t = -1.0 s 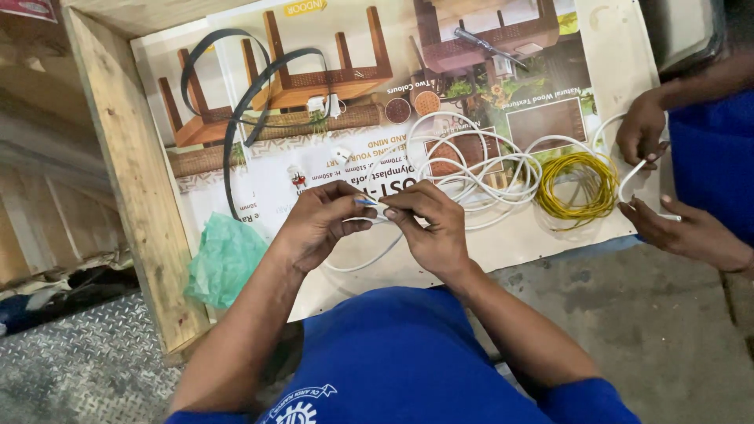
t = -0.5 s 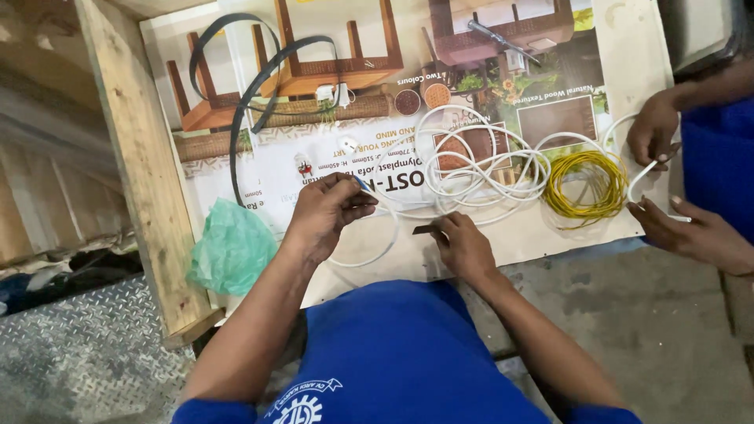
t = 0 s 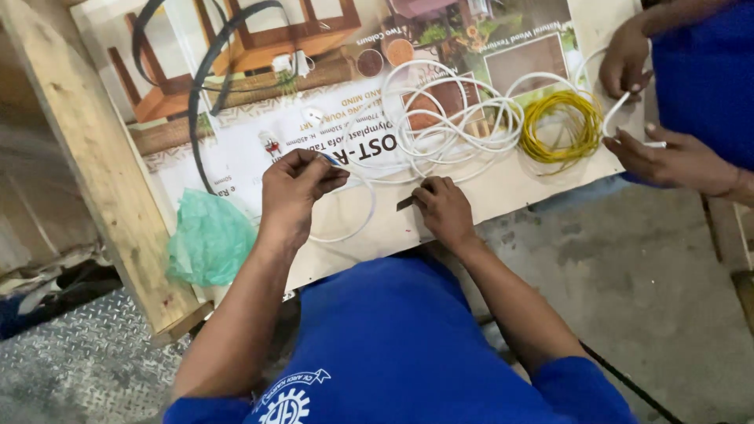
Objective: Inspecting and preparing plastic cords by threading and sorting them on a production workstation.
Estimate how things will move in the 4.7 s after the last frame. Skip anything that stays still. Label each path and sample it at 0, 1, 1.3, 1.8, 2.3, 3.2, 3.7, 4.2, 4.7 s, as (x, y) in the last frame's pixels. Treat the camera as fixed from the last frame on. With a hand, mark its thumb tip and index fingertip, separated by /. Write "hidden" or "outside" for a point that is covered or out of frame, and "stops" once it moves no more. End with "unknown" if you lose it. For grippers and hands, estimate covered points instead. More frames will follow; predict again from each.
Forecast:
white electrical cord: (438, 127) (439, 128) (441, 126) (449, 131) (468, 131) (455, 146) (467, 141) (467, 145) (452, 133)
small dark cutter blade: (408, 201) (417, 205) (447, 215) (469, 222) (441, 195) (431, 198) (431, 185) (441, 194) (453, 194)
left hand: (327, 163)/(325, 162) (353, 148)/(355, 150) (345, 155)/(348, 156) (368, 159)/(369, 158) (370, 149)/(372, 150) (379, 148)/(380, 149) (390, 152)/(391, 151) (398, 149)/(402, 150) (410, 150)/(410, 149)
right hand: (414, 201)/(415, 195) (425, 217)/(422, 206) (448, 220)/(466, 213) (465, 234)/(473, 220) (434, 202)/(435, 194) (426, 203)/(429, 197) (433, 188)/(429, 171) (437, 193)/(437, 182) (451, 188)/(454, 180)

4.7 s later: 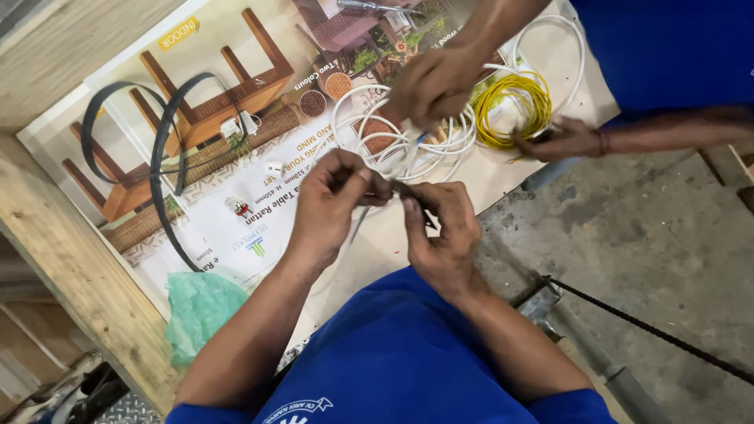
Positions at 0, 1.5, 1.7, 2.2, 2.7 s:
small dark cutter blade: (412, 200) (451, 167) (444, 169) stops
left hand: (365, 170)/(366, 169) (315, 177)/(321, 178) (316, 182)/(323, 183) (321, 184)/(326, 184) (326, 187)/(331, 189)
right hand: (410, 195)/(409, 187) (446, 176)/(458, 159) (441, 182)/(455, 162) (438, 179)/(449, 161) (437, 177)/(446, 158)

